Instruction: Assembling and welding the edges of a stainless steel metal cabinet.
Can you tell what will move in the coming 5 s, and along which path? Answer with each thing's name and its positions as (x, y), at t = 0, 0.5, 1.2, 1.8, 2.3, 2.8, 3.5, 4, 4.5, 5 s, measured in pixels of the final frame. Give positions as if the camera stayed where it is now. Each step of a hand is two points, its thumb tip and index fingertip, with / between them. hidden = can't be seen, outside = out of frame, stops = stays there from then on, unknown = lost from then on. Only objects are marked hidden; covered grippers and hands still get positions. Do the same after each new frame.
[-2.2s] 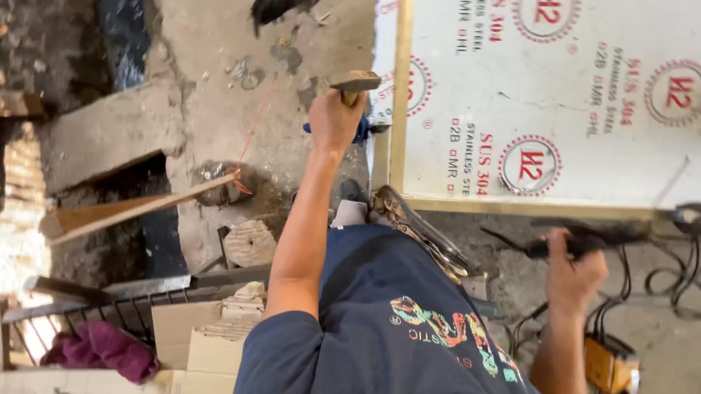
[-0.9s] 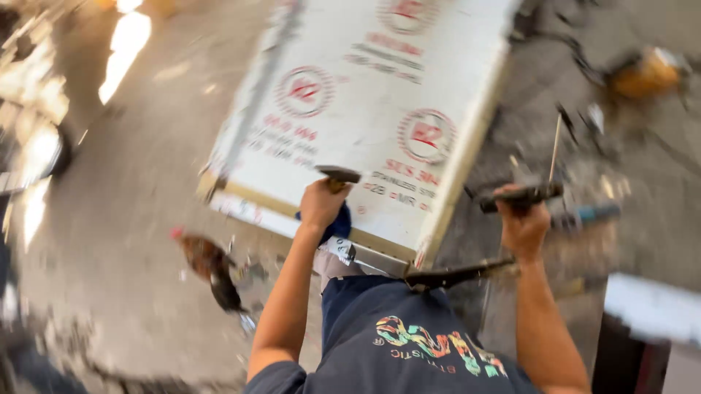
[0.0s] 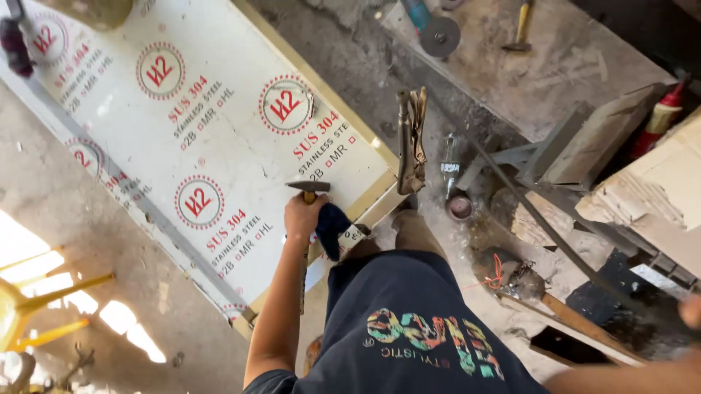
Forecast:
yellow-handled hammer: (307, 219) (305, 221) (316, 186) (313, 203) (313, 203) (313, 203) hidden hidden hidden hidden
black welding electrode holder with cable: hidden hidden (489, 277) (469, 259) (462, 217) (437, 179) (430, 170) (440, 182) stops
left hand: (326, 194)/(315, 194) (333, 195)/(321, 195) (351, 193)/(325, 176) (393, 326)/(380, 333) (428, 338)/(433, 335) (403, 228)/(401, 225) (407, 223)/(403, 216) (401, 207)/(399, 206) (414, 182)/(415, 178) (412, 179)/(408, 176)
right hand: outside outside (470, 275)/(477, 276) (455, 257)/(460, 262) (454, 232)/(463, 223) (430, 183)/(441, 181) (430, 178)/(433, 173) (417, 172)/(416, 168) (403, 182)/(405, 171) (416, 176)/(404, 173)

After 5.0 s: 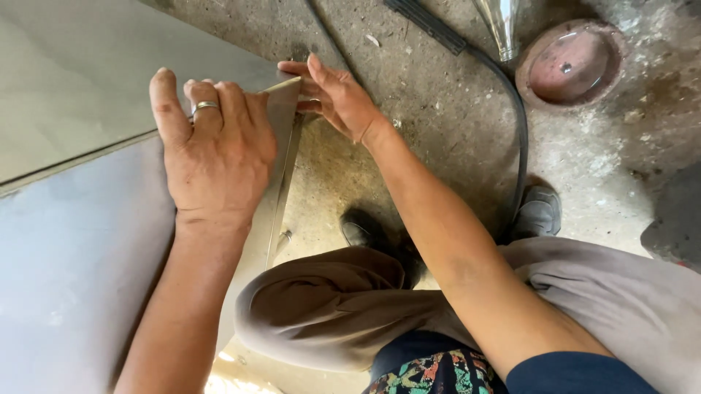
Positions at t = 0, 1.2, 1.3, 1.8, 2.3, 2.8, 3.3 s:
left hand: (242, 103)/(222, 100) (236, 113)/(223, 117) (227, 117)/(219, 120) (222, 120)/(233, 126) (215, 104)/(226, 120) (215, 100)/(228, 115) (225, 104)/(233, 111)
right hand: (314, 64)/(281, 69) (287, 70)/(292, 79) (287, 70)/(295, 67) (300, 72)/(289, 76) (306, 63)/(291, 64) (309, 85)/(305, 76) (289, 101)/(290, 110)

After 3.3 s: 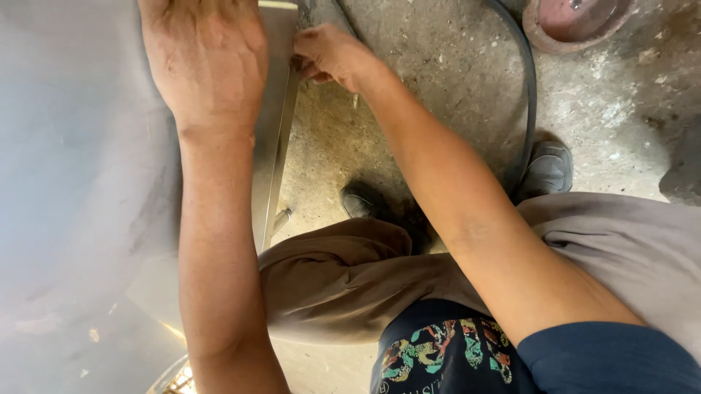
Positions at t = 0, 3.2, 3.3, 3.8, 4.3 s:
left hand: (214, 16)/(223, 28) (248, 11)/outside (249, 14)/(233, 11) (241, 10)/(226, 11) outside

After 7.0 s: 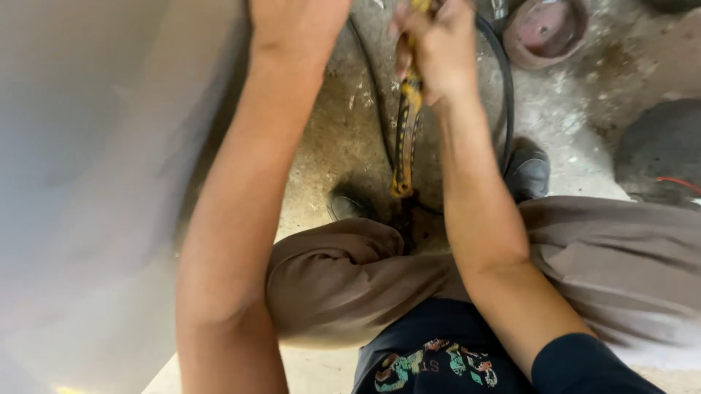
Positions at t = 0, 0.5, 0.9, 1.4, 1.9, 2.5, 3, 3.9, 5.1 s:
yellow-handled hammer: (411, 82) (394, 75) (368, 50) (367, 52) (415, 58) (420, 79) (422, 91) (410, 92) (410, 92)
right hand: (402, 10)/(401, 19) (359, 66)/(367, 56) (343, 78)/(349, 64) (347, 84)/(351, 70) (379, 66)/(389, 59) (326, 32)/(314, 33) (381, 60)/(398, 59) outside (325, 22)/outside

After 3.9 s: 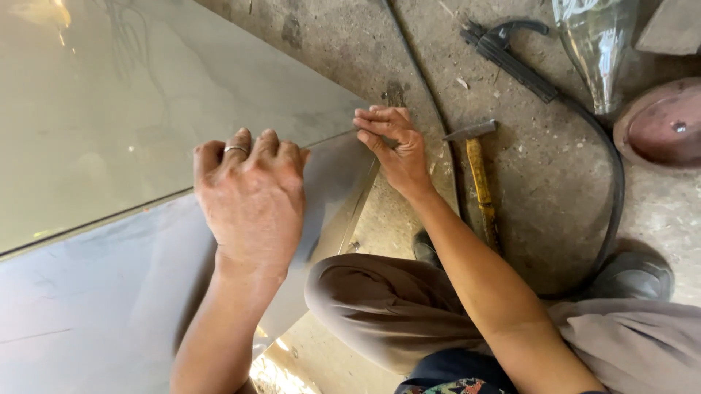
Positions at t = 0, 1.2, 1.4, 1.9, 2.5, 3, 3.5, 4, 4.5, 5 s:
yellow-handled hammer: (479, 175) (479, 175) (479, 175) (476, 161) (419, 186) (410, 186) (392, 197) (446, 187) (504, 186) (504, 186)
left hand: (303, 150)/(282, 168) (354, 128)/(330, 117) (351, 129)/(338, 115) (366, 126)/(364, 130) (368, 116)/(367, 115) (369, 116)/(369, 118) (367, 113)/(368, 113) (366, 112)/(366, 111) stops
right hand: (359, 139)/(357, 125) (374, 141)/(376, 106) (373, 144)/(377, 108) (465, 160)/(494, 154) (416, 155)/(410, 166) (406, 158)/(398, 168) (385, 163)/(385, 179) (439, 149)/(440, 159) (380, 165)/(385, 135) (432, 151)/(439, 131)

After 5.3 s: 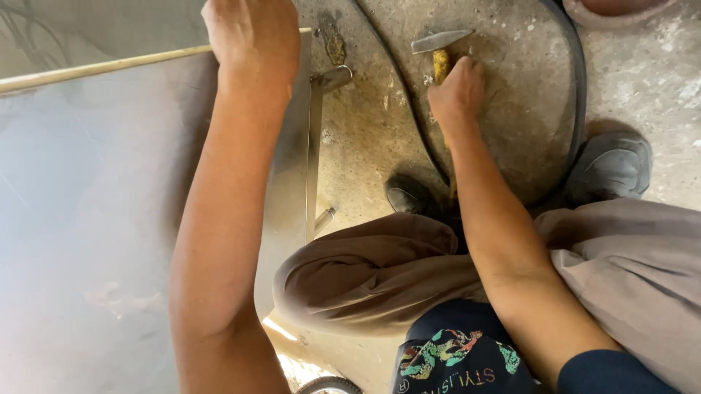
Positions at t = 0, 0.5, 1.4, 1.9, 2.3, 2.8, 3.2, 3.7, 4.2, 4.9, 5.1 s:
yellow-handled hammer: (445, 88) (345, 108) (377, 98) (434, 91) stops
left hand: (267, 23)/(271, 21) (268, 29)/(265, 34) (269, 29)/(270, 31) (270, 26)/(270, 26) (267, 21)/(267, 25) (267, 19)/(268, 24) (274, 22)/(275, 26) (283, 53)/(279, 29) (233, 46)/(225, 27) (217, 23)/(205, 19) (223, 34)/(209, 35)
right hand: (435, 83)/(457, 69) (327, 82)/(332, 87) (367, 69)/(372, 77) (332, 96)/(335, 50) (305, 95)/(306, 50) (301, 84)/(303, 45) (309, 85)/(299, 46) (305, 79)/(296, 37) (308, 69)/(300, 37) (302, 15)/(291, 24) (305, 23)/(300, 20)

